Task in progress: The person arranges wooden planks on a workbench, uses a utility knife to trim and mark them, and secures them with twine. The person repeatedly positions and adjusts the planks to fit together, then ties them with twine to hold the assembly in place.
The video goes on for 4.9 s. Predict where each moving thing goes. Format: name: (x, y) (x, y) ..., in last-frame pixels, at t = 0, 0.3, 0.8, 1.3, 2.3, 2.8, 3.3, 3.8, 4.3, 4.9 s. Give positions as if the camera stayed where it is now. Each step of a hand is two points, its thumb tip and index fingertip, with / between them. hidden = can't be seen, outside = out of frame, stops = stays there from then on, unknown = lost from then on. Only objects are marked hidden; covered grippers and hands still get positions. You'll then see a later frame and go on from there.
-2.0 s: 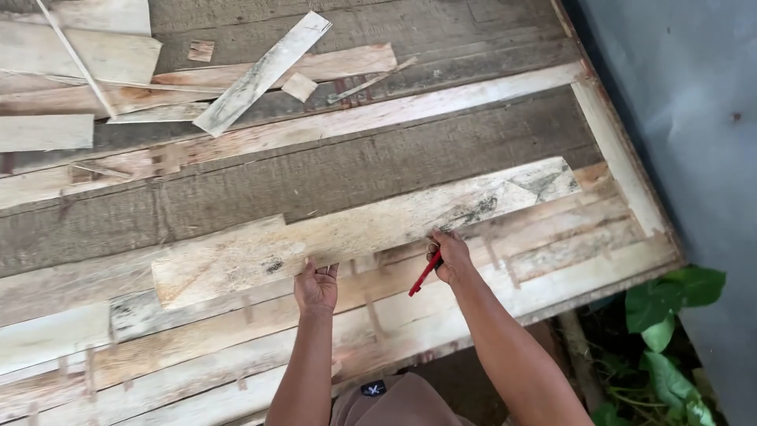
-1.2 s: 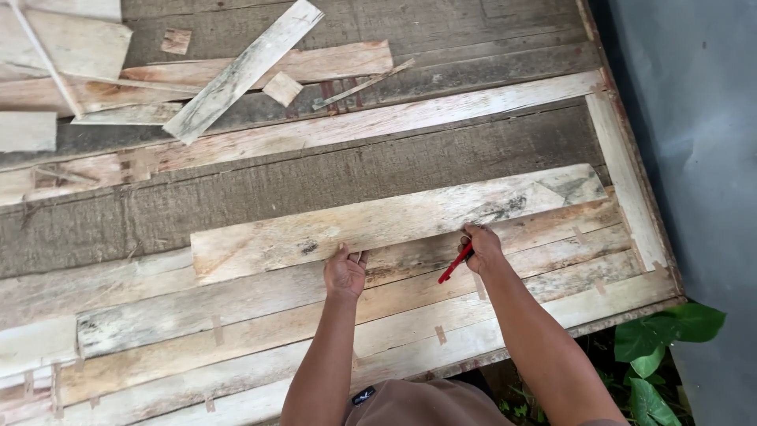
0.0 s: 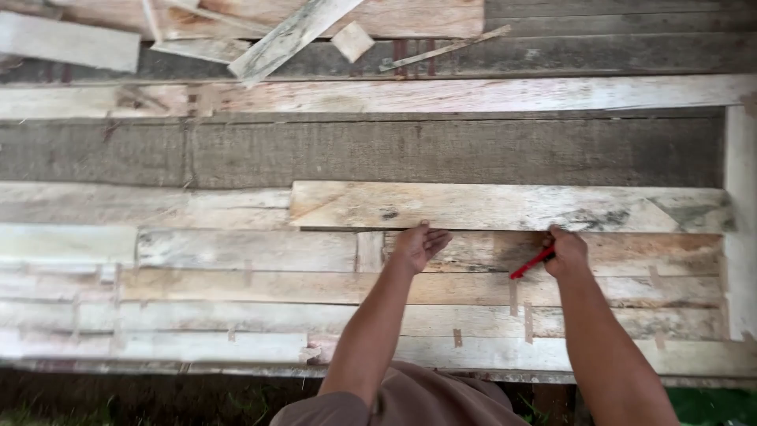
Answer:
long pale plank with dark stains: (511, 207) (482, 208) (487, 207) (511, 207) (526, 157) (472, 107) (389, 115) (399, 193) (424, 202) (475, 203)
red utility knife: (533, 262) (527, 265) (535, 264) (536, 260) (517, 215) (480, 221) (494, 227) (539, 212) (530, 225) (577, 233)
left hand: (425, 221)/(437, 230) (387, 218)/(391, 219) (302, 214)/(282, 200) (295, 208)/(290, 198) (344, 247)/(339, 232) (406, 325)/(411, 294) (395, 209)/(393, 204) (342, 201)/(335, 199) (381, 216)/(382, 214) (341, 217)/(344, 217)
right hand: (552, 224)/(556, 227) (543, 221)/(551, 228) (548, 225)/(553, 230) (554, 217)/(554, 231) (550, 174)/(554, 181) (481, 169)/(486, 163) (466, 181)/(465, 170) (486, 195)/(471, 166) (472, 234)/(462, 174) (524, 229)/(514, 178)

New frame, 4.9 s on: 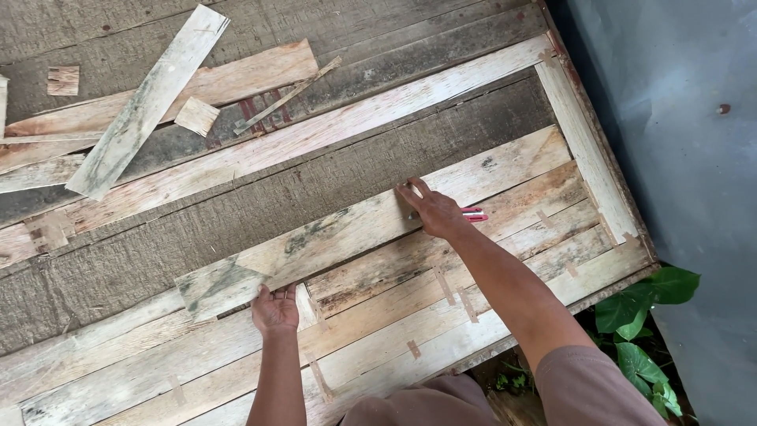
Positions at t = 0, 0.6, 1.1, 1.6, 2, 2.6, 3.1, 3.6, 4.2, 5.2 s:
long pale plank with dark stains: (378, 221) (391, 216) (414, 201) (412, 210) (390, 219) (402, 210) (404, 207) (397, 199) (395, 200) (392, 214)
red utility knife: (470, 214) (468, 215) hidden hidden hidden hidden hidden hidden hidden (298, 288)
beige plank with wavy edge: (77, 357) (77, 357) (77, 357) (77, 357) (77, 357) outside outside outside outside outside
left hand: (261, 285)/(264, 284) (268, 286)/(281, 286) (278, 298)/(276, 294) (217, 331)/(198, 316) (194, 313)/(184, 282) (192, 297)/(189, 284) (206, 304)/(200, 283) (188, 300)/(181, 286) (204, 294)/(192, 283) (211, 318)/(200, 277)
right hand: (427, 228)/(400, 187) (428, 232)/(396, 193) (404, 248)/(383, 208) (320, 281)/(290, 245) (247, 301)/(216, 263) (249, 290)/(228, 260) (246, 284)/(233, 256) (228, 257)/(229, 239) (225, 254)/(228, 236) (249, 303)/(226, 266)

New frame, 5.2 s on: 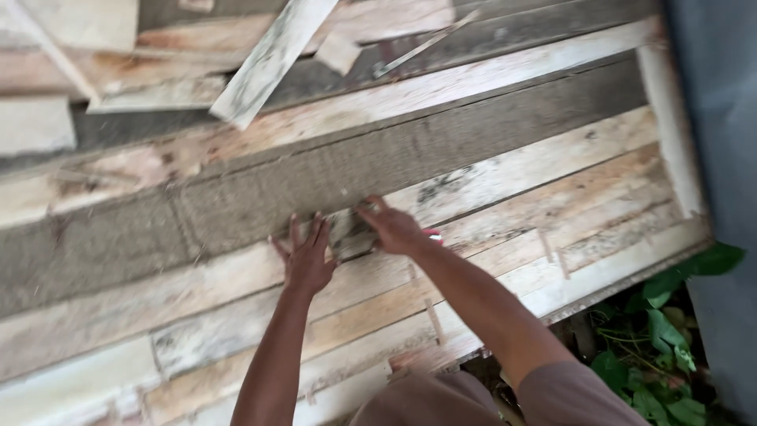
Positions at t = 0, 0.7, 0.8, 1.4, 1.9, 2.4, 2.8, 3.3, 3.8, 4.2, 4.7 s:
long pale plank with dark stains: (503, 174) (510, 174) (506, 174) (485, 180) (485, 180) (485, 180) (498, 181) (502, 175) (500, 176) (502, 175) (512, 175)
red utility knife: (431, 235) (454, 237) (452, 239) hidden hidden hidden hidden hidden hidden (422, 246) (418, 247)
beige plank with wavy edge: (136, 302) (93, 319) (93, 319) (98, 325) (88, 316) (91, 315) (103, 311) stops
left hand: (336, 261)/(327, 220) (329, 262)/(317, 221) (315, 268)/(297, 225) (245, 299)/(217, 261) (183, 315)/(168, 267) (187, 314)/(170, 268) (249, 301)/(227, 254) (337, 265)/(333, 221) stops
right hand: (376, 248)/(356, 210) (403, 239)/(379, 205) (399, 243)/(377, 204) (322, 258)/(306, 222) (318, 259)/(301, 224) (316, 264)/(302, 226) (372, 254)/(361, 213) (370, 255)/(352, 211) (365, 250)/(354, 210) stops

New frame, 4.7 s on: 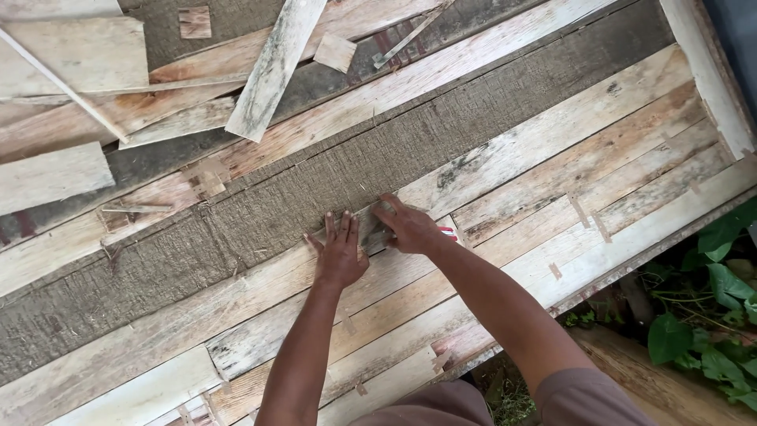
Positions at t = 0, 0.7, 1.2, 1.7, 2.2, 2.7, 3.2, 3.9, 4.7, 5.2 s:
long pale plank with dark stains: (532, 144) (511, 148) stops
red utility knife: (444, 233) (421, 260) (390, 319) (381, 317) (376, 263) (373, 259) (373, 261) (374, 269) (388, 292) (395, 298)
left hand: (363, 257)/(355, 219) (354, 259)/(340, 222) (364, 253)/(344, 217) (350, 248)/(342, 218) (350, 252)/(343, 220) (349, 250)/(345, 220) (348, 251)/(344, 219) (345, 252)/(339, 220) stops
right hand: (387, 245)/(372, 209) (389, 231)/(400, 205) (383, 272)/(382, 274) (382, 277)/(362, 289) (357, 241)/(366, 241) (353, 235)/(361, 235) (357, 239)/(365, 227) (358, 251)/(365, 252) (369, 272)/(375, 268) (374, 276)/(379, 275)

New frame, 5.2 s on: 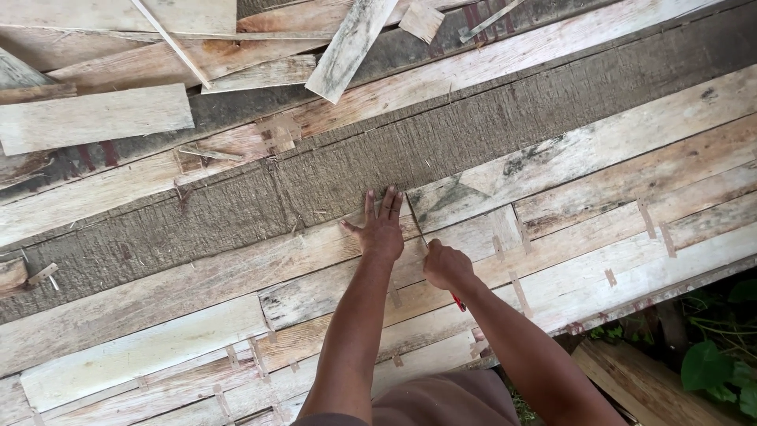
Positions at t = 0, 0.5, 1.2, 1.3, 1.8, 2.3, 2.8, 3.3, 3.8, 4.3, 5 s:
red utility knife: (447, 282) (431, 243) (432, 238) (432, 239) (430, 240) (433, 250) (440, 270) (444, 280) (435, 253) (431, 240) (432, 243)
right hand: (429, 257)/(432, 257) (411, 216)/(419, 217) (411, 212)/(418, 213) (408, 211)/(418, 212) (411, 211)/(417, 213) (411, 226)/(421, 227) (424, 245)/(428, 246) (427, 256)/(431, 256) (418, 227)/(425, 231) (412, 211)/(421, 215) (411, 215)/(420, 218)

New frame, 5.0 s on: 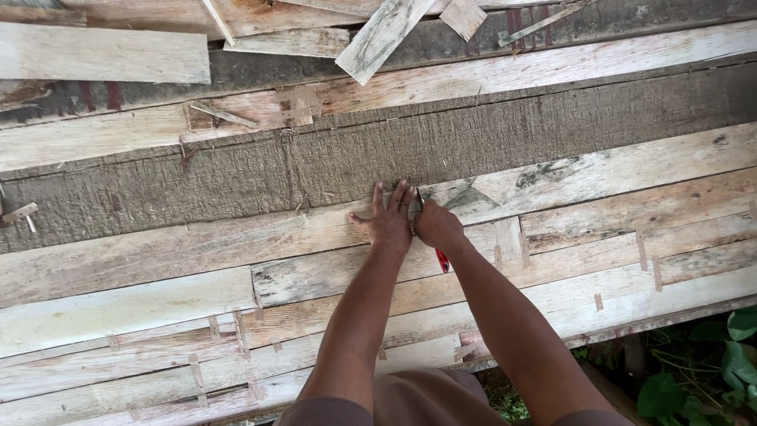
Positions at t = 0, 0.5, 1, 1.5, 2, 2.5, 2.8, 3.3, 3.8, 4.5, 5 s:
red utility knife: (435, 243) (439, 264) (440, 271) (442, 276) (444, 281) (441, 279) (443, 280) (451, 262) (448, 252) (451, 259) (450, 258)
left hand: (407, 224)/(409, 191) (408, 225)/(409, 190) (407, 224)/(409, 190) (404, 225)/(407, 191) (406, 224)/(407, 190) (419, 232)/(408, 189) (414, 231)/(409, 189) (423, 229)/(410, 185) (417, 201)/(417, 191) (428, 197)/(426, 195) (428, 195)/(419, 191)
right hand: (419, 211)/(426, 215) (422, 240)/(431, 240) (427, 244)/(430, 246) (428, 249)/(431, 250) (428, 250)/(433, 253) (426, 249)/(431, 250) (429, 252)/(432, 253) (451, 229)/(455, 235) (462, 227)/(462, 229) (458, 226)/(462, 233) (461, 228)/(464, 237)

